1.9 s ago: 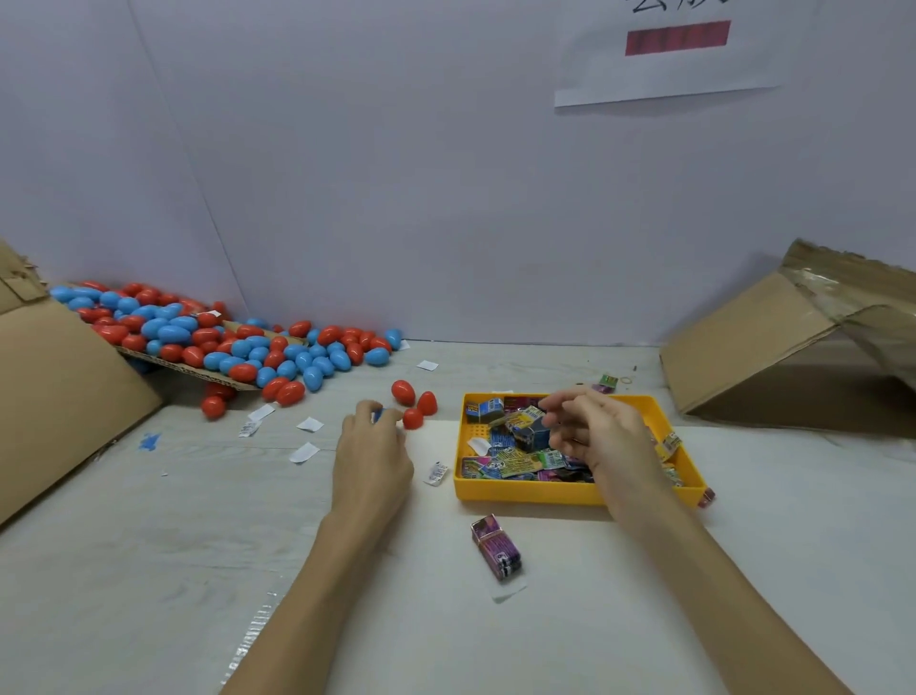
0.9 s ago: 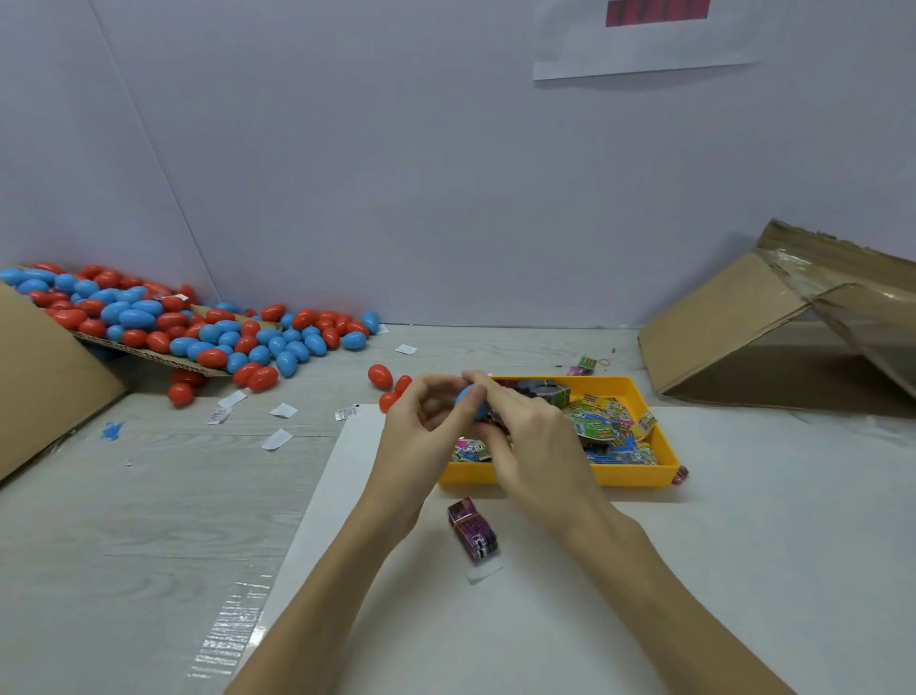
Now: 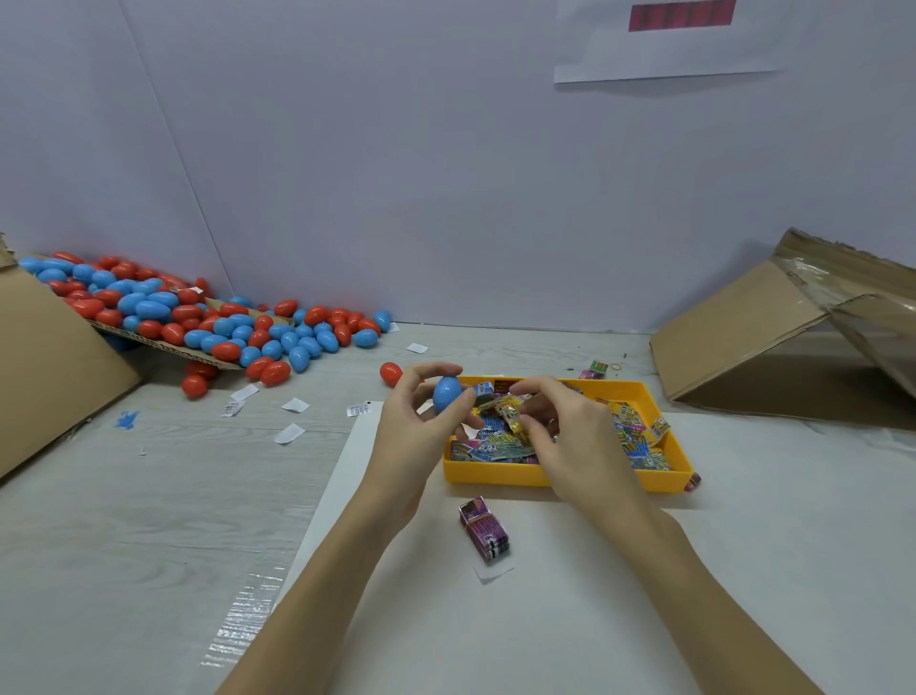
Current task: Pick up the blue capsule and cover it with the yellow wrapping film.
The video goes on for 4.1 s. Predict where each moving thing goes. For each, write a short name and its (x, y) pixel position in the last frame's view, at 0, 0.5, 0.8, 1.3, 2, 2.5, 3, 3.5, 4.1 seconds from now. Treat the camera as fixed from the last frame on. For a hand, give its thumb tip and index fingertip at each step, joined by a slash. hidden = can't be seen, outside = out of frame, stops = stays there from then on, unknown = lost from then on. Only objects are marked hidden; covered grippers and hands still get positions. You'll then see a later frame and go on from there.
blue capsule: (448, 394) (463, 402) (447, 410) (444, 411) (492, 406) (482, 394) (489, 392) (487, 387) (490, 383)
yellow wrapping film: (511, 416) (510, 408) (503, 408) (499, 409) (515, 405) (514, 396) (507, 393) (503, 380) (502, 386)
left hand: (470, 387)/(460, 369) (510, 433)/(508, 408) (493, 402)/(493, 399) (488, 407)/(490, 401) (506, 417)/(499, 380) (495, 408)/(475, 377) (486, 392)/(480, 372) (480, 388)/(476, 367) (482, 386)/(484, 362)
right hand: (525, 416)/(510, 395) (520, 401)/(518, 383) (515, 389)/(502, 366) (510, 418)/(500, 414) (525, 387)/(514, 397) (529, 383)/(511, 395) (513, 396)/(508, 382) (517, 387)/(511, 370) (510, 392)/(508, 377)

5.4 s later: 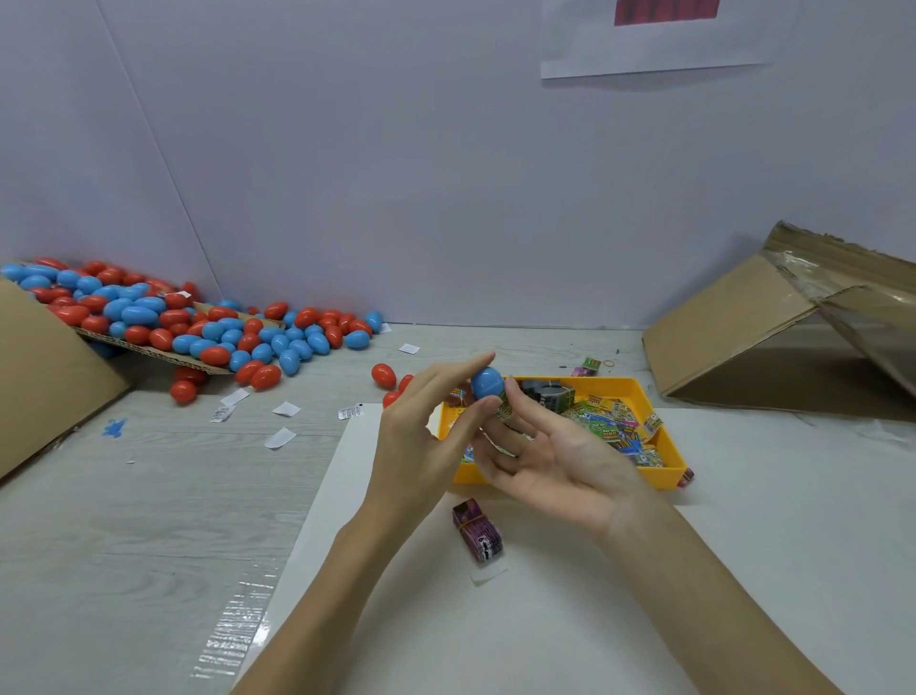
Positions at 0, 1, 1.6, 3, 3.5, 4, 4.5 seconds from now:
blue capsule: (488, 384) (495, 399) (477, 387) (474, 392) (578, 321) hidden hidden
yellow wrapping film: (495, 401) (493, 400) (483, 385) (481, 388) (581, 321) hidden hidden
left hand: (489, 398)/(482, 348) (478, 387)/(491, 365) (471, 388)/(467, 360) (479, 405)/(477, 366) (489, 401)/(464, 350) (446, 397)/(448, 400) (388, 360)/(387, 355)
right hand: (498, 382)/(469, 395) (502, 378)/(475, 397) (497, 388)/(492, 362) (489, 389)/(487, 378) (586, 329)/(577, 328) (645, 325)/(618, 320) (552, 370)/(529, 394)

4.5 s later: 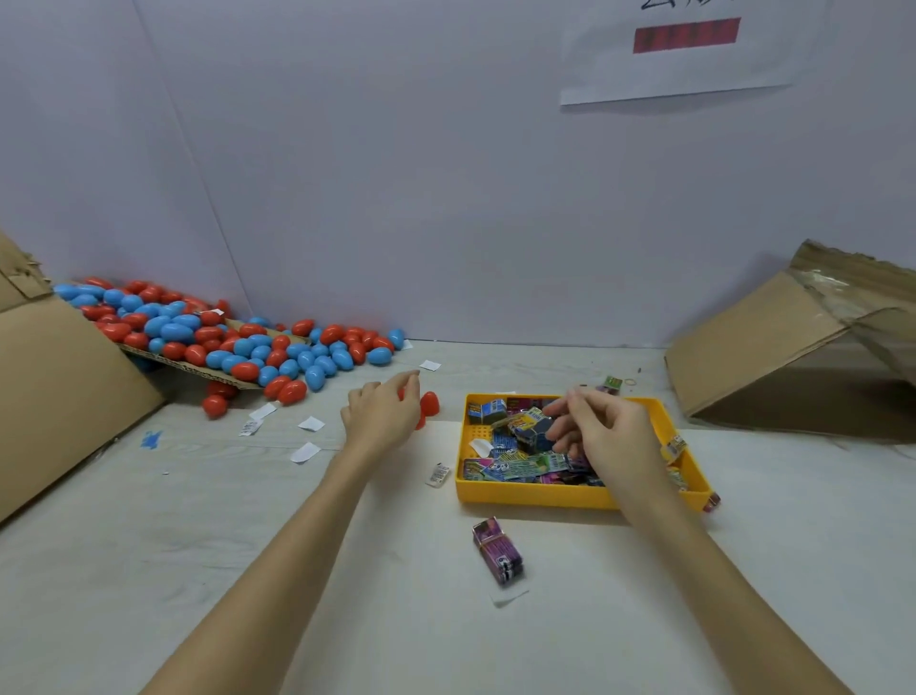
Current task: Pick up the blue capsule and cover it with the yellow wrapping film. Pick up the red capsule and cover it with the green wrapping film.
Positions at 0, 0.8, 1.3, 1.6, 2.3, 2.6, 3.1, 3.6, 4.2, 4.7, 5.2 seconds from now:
red capsule: (404, 391) (508, 423) (487, 405) (468, 397) (479, 403) (491, 414) (477, 412) (514, 421) (509, 406) stops
green wrapping film: hidden hidden hidden hidden (559, 451) (551, 437) (543, 418) (542, 416) (529, 409) stops
left hand: (409, 377)/(409, 372) (517, 442)/(518, 408) (504, 420)/(488, 384) (476, 412)/(470, 372) (482, 412)/(488, 379) (502, 424)/(503, 392) (480, 404)/(483, 392) (524, 438)/(513, 407) (513, 420)/(510, 385) stops
right hand: (573, 390)/(549, 413) (519, 404)/(507, 417) (547, 403)/(527, 405) (574, 459)/(512, 460) (534, 445)/(516, 440) (525, 446)/(541, 423) (543, 410)/(547, 392) (548, 399)/(552, 395) (530, 410)/(552, 383) (533, 405)/(539, 384) (528, 404)/(535, 390)

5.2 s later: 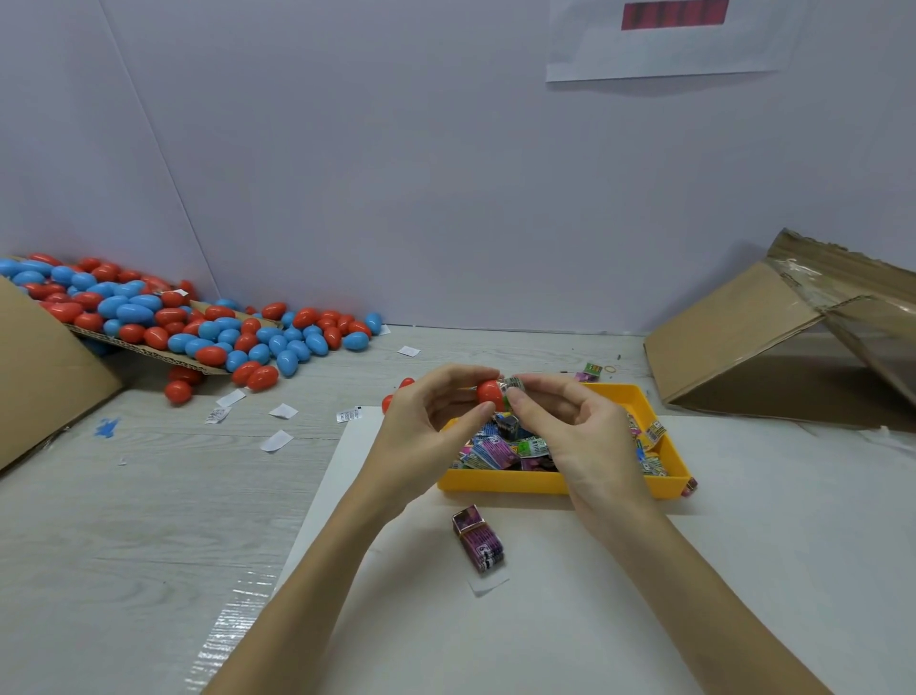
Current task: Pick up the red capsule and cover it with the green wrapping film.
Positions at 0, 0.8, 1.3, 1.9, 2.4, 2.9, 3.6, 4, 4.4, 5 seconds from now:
red capsule: (491, 394) (499, 387) (503, 397) (502, 397) (495, 400) (508, 395) (496, 396) (491, 399) (497, 399) (581, 343)
green wrapping film: (511, 390) (513, 400) (508, 406) (501, 395) (503, 400) (513, 395) (499, 396) (494, 401) (502, 395) (581, 348)
left hand: (493, 407)/(495, 373) (504, 398)/(502, 353) (494, 395)/(507, 371) (488, 386)/(503, 368) (501, 415)/(502, 376) (482, 411)/(502, 374) (506, 414)/(493, 379) (499, 416)/(491, 382) (510, 421)/(494, 364) (472, 392)/(472, 371)
right hand: (511, 390)/(518, 375) (514, 384)/(488, 388) (507, 390)/(484, 401) (510, 385)/(482, 394) (516, 386)/(482, 400) (483, 406)/(501, 384) (526, 387)/(509, 379) (520, 390)/(512, 376) (512, 387)/(506, 378) (580, 349)/(562, 343)

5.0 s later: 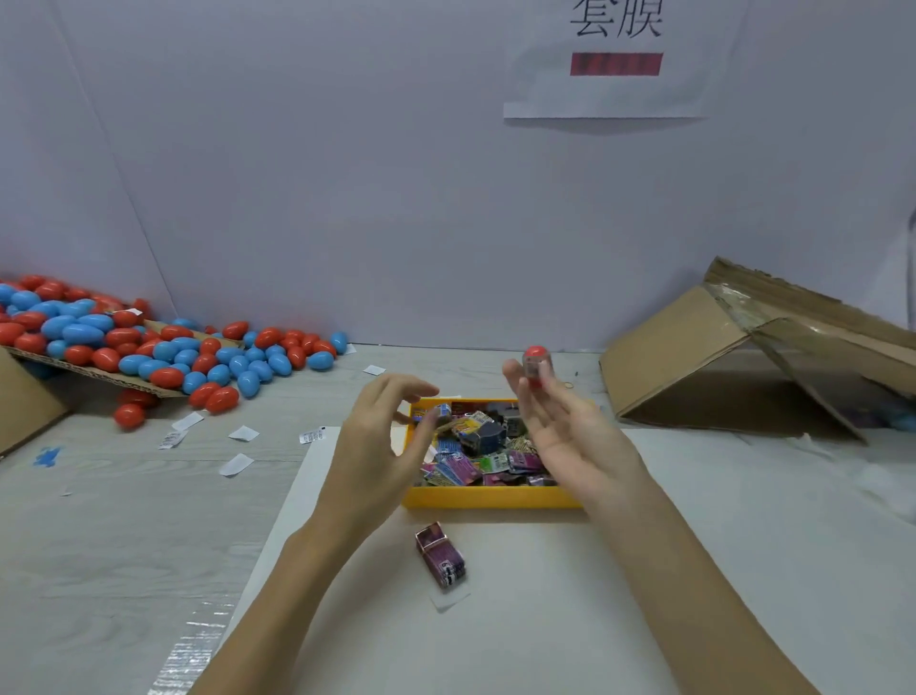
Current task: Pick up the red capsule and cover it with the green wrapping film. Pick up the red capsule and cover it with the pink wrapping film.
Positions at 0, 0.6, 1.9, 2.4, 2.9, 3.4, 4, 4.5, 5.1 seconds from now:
red capsule: (537, 363) (855, 338) hidden hidden hidden hidden hidden hidden hidden
red capsule: (222, 400) (222, 400) (455, 405) (466, 406) (466, 405) (469, 413) (421, 404) (420, 417) (422, 428)
pink wrapping film: (461, 469) (461, 469) (461, 469) (461, 469) (461, 469) (461, 469) (461, 469) (462, 471) (473, 430)
left hand: (435, 411)/(434, 391) (419, 420)/(422, 416) (465, 403)/(460, 375) (463, 409)/(469, 384) (452, 397)/(463, 400) (471, 424)/(474, 381) (433, 414)/(439, 385) (432, 412)/(442, 390) (460, 422)/(455, 411)
right hand: (536, 368)/(520, 362) (626, 327)/(601, 312) (491, 400)/(475, 374) (455, 425)/(466, 372) (453, 423)/(464, 376) (487, 388)/(475, 448) (486, 426)/(474, 420) (463, 464)/(473, 465) (483, 423)/(485, 418)

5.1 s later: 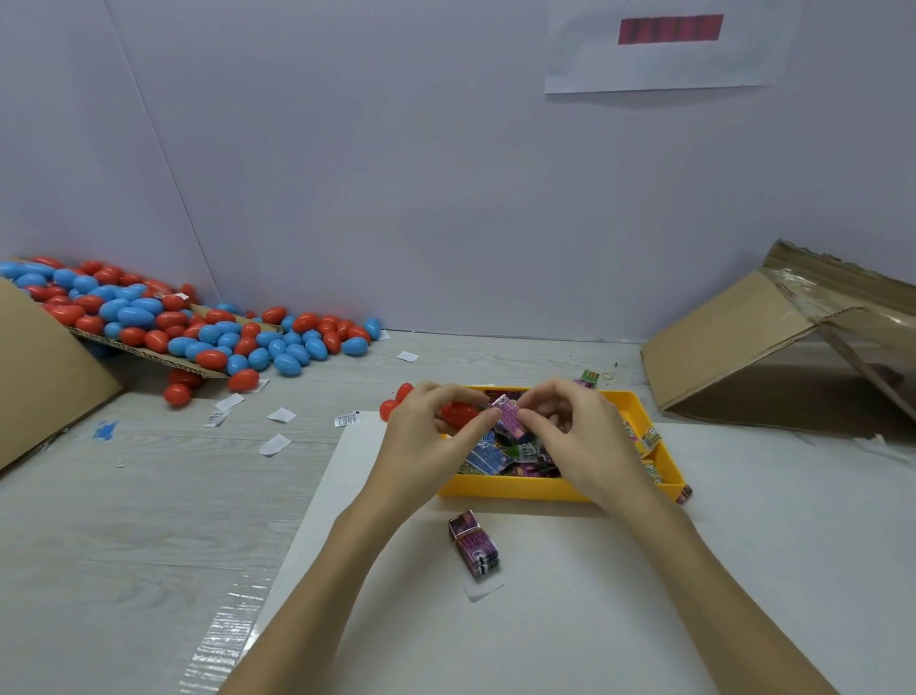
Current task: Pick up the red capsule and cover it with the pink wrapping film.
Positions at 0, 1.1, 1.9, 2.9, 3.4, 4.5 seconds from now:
red capsule: (458, 414) (465, 404) (461, 419) (490, 400) (485, 394) (488, 381)
pink wrapping film: (510, 418) (510, 400) (501, 424) (511, 397) (500, 385) (506, 390)
left hand: (495, 410)/(490, 399) (490, 398)/(498, 394) (497, 418)/(494, 415) (500, 414)/(494, 381) (491, 390)/(496, 367) (494, 394)/(492, 353)
right hand: (519, 412)/(521, 407) (508, 405)/(508, 396) (504, 416)/(494, 400) (510, 396)/(510, 389) (513, 389)/(510, 374) (503, 395)/(483, 388)

